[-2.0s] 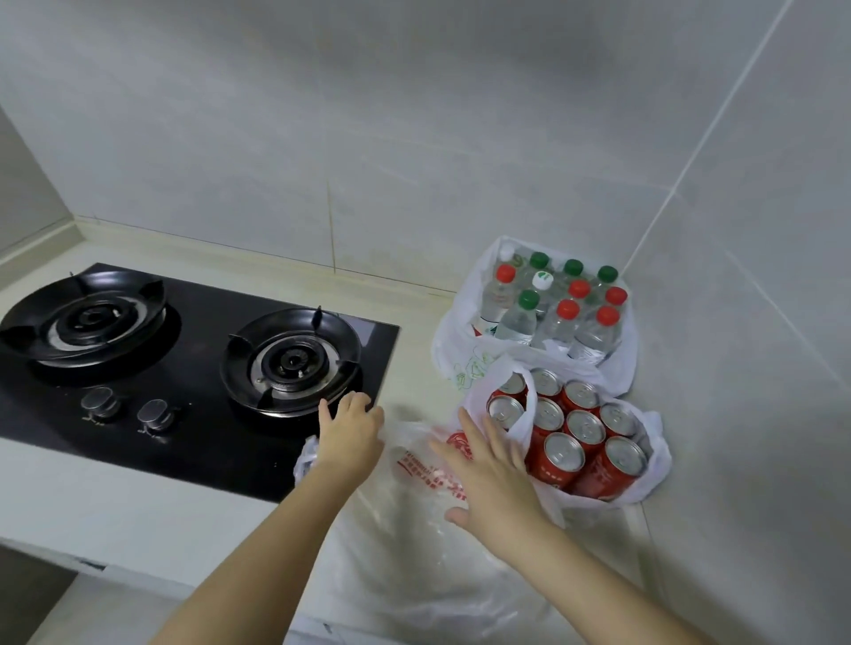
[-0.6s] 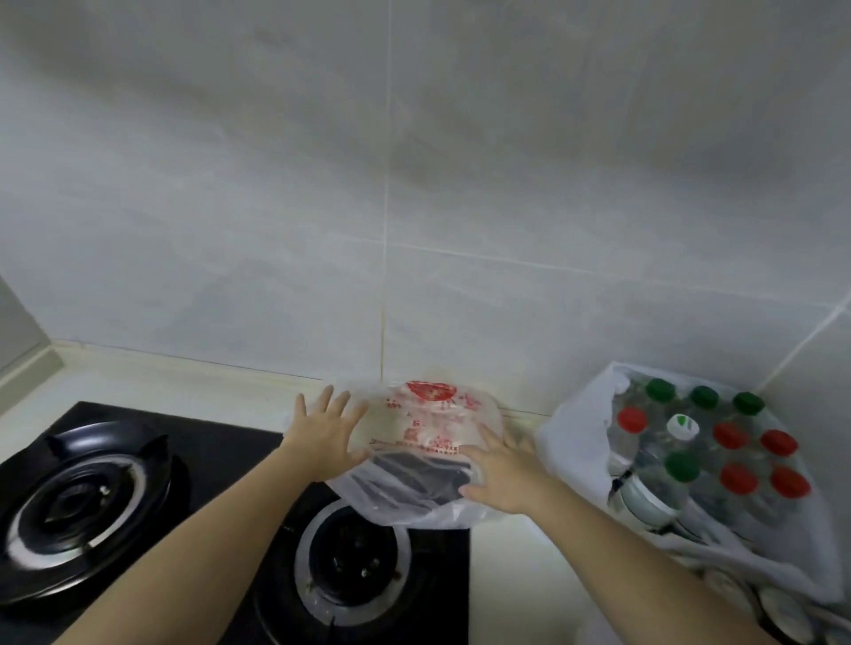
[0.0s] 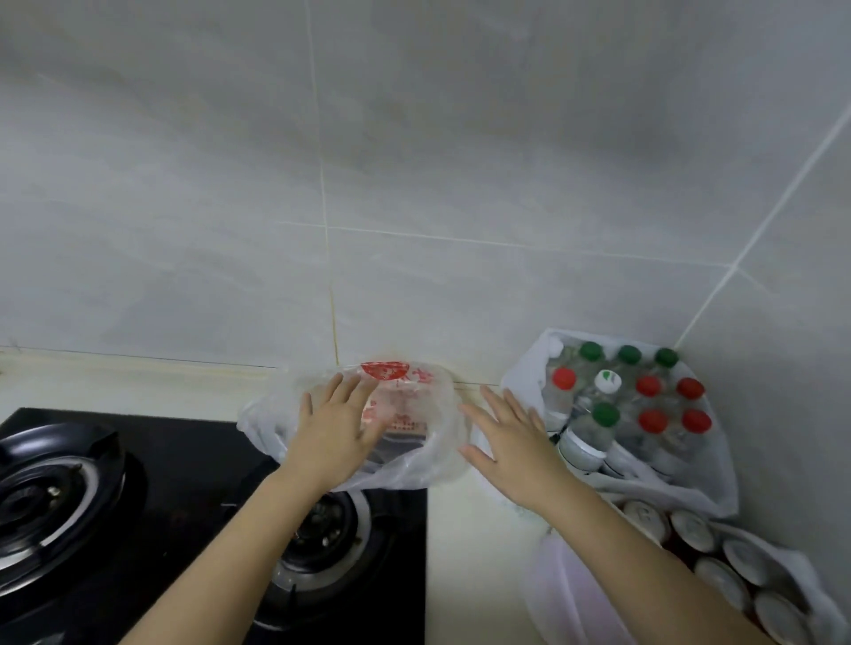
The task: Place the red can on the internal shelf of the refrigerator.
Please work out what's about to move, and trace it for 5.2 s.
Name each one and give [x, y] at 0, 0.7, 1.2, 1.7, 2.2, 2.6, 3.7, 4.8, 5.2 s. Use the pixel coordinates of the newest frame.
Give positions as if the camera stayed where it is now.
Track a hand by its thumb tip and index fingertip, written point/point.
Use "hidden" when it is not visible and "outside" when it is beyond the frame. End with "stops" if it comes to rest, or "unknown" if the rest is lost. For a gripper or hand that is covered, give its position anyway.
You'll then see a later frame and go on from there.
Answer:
clear plastic bag with red print: [366, 426] [411, 467] stops
red cola can: [655, 623] [655, 623] [655, 623] [655, 623] [636, 609] [632, 605] outside outside outside
red cola can: outside outside outside outside outside [701, 644] outside outside outside
left hand: [387, 410]/[375, 374] [708, 576]/[675, 527] [604, 571]/[567, 557] [616, 585]/[587, 546] [642, 621]/[590, 547] [638, 614]/[591, 572] outside outside outside
right hand: [462, 438]/[460, 394] [702, 571]/[685, 521] [690, 631]/[681, 564] outside/[680, 568] outside/[686, 586] outside/[691, 588] outside outside outside

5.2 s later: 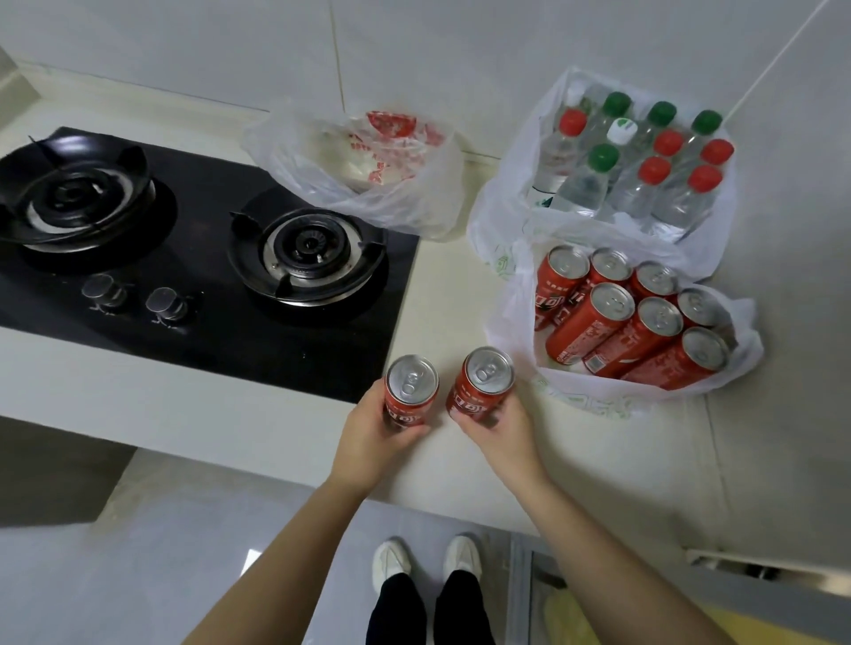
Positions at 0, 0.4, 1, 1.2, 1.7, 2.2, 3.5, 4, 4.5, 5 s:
red cola can: [408, 392] [399, 378] outside outside hidden hidden hidden hidden hidden hidden
red cola can: [480, 384] [483, 374] [209, 183] outside hidden hidden hidden hidden hidden hidden
left hand: [430, 431]/[413, 382] [421, 414]/[396, 368] [150, 350]/[0, 301] outside unknown
right hand: [449, 414]/[472, 390] [445, 404]/[465, 379] [182, 304]/[179, 178] outside unknown

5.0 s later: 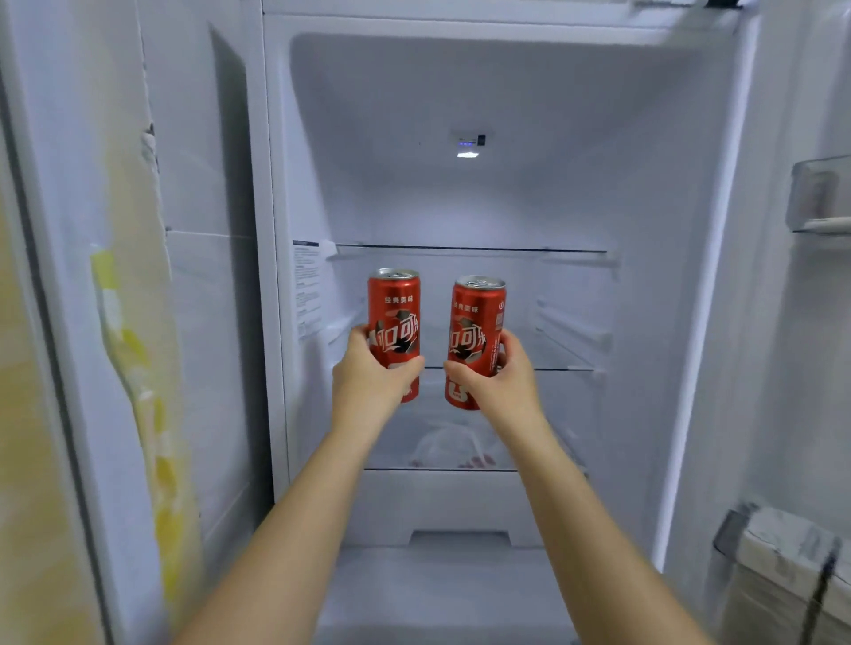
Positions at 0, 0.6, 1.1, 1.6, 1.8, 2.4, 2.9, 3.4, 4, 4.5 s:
red cola can: [395, 335] [393, 309] [393, 312] [392, 313] [394, 310] [387, 295] [384, 293] stops
red cola can: [473, 342] [445, 311] [440, 313] [435, 313] [432, 312] [416, 299] [409, 298] [405, 296] stops
left hand: [425, 356]/[385, 326] [414, 323]/[382, 307] [411, 324]/[381, 307] [409, 326]/[375, 311] [408, 326]/[386, 315] [394, 312]/[383, 317] [383, 308]/[377, 311] [374, 311]/[376, 310] [382, 322]/[379, 314] [436, 331]/[407, 299]
right hand: [446, 360]/[479, 325] [424, 323]/[448, 302] [420, 323]/[445, 304] [418, 329]/[443, 306] [419, 331]/[439, 315] [409, 315]/[424, 323] [405, 313]/[421, 317] [403, 315]/[417, 310] [403, 315]/[415, 307] [445, 338]/[450, 304]

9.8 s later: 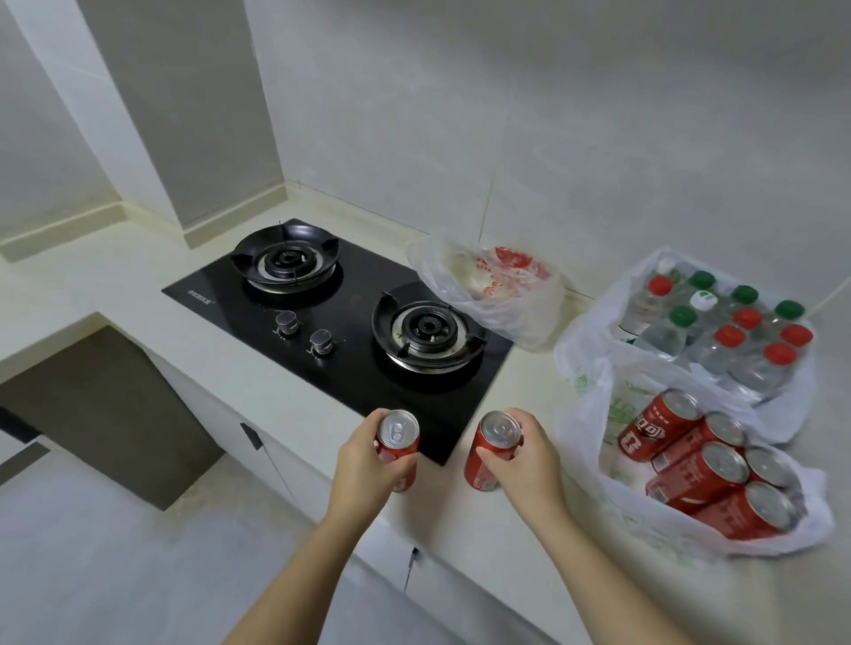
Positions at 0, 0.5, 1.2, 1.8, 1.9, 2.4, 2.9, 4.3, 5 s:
red cola can: [396, 450] [396, 449] [398, 455] [227, 310] [151, 314] outside hidden hidden hidden
red cola can: [492, 450] [491, 451] [493, 450] [372, 274] [329, 262] outside hidden hidden hidden
left hand: [416, 458]/[407, 425] [419, 466]/[402, 421] [414, 487]/[397, 450] [297, 350]/[245, 313] [244, 355]/[170, 315] outside unknown
right hand: [480, 452]/[498, 419] [476, 463]/[508, 414] [466, 480]/[487, 455] [342, 332]/[365, 274] [295, 326]/[316, 255] outside unknown

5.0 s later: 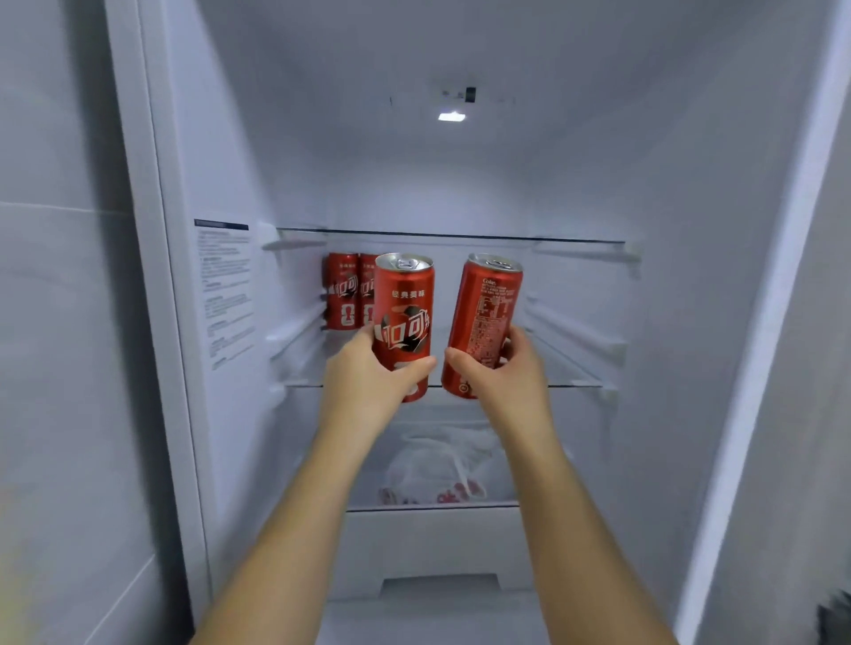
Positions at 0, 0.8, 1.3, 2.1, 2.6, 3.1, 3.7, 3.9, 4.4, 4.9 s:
red cola can: [402, 326] [408, 318] [413, 311] [406, 293] [404, 291] [404, 291] [404, 291] [404, 291] hidden hidden
red cola can: [481, 326] [464, 319] [458, 313] [436, 294] [433, 293] [435, 293] [435, 293] [435, 293] hidden hidden
left hand: [432, 356]/[399, 327] [434, 335]/[399, 320] [427, 335]/[403, 323] [417, 315]/[394, 313] [414, 313]/[392, 309] [402, 321]/[390, 307] [535, 365]/[478, 322] [662, 454]/[566, 367] unknown
right hand: [446, 348]/[477, 323] [438, 334]/[466, 315] [442, 341]/[465, 323] [426, 315]/[448, 315] [424, 313]/[447, 315] [448, 321]/[471, 301] [557, 375]/[551, 305] [698, 490]/[672, 365] unknown

